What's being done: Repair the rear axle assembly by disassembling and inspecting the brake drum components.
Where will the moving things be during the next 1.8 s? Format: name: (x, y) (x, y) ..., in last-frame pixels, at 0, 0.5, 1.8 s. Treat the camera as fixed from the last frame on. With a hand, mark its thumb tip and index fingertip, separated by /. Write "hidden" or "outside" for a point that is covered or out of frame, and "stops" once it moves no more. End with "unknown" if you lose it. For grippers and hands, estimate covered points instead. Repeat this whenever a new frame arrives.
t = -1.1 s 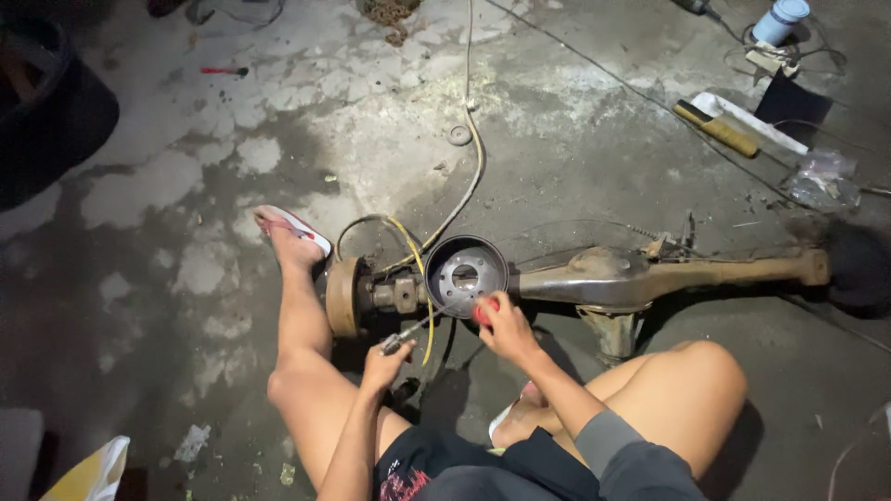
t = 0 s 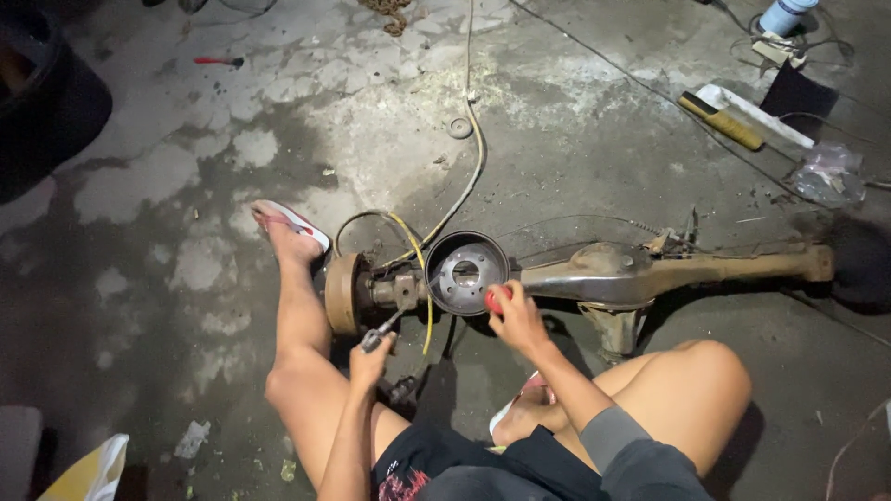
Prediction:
metal hand tool with long thin shaft: (380, 331) (400, 337) (402, 338)
small round red object: (497, 298) (481, 314) (493, 303)
left hand: (393, 335)/(388, 347) (415, 340)/(408, 351) (416, 341)/(411, 350)
right hand: (492, 317)/(489, 291) (482, 333)/(476, 307) (489, 321)/(488, 294)

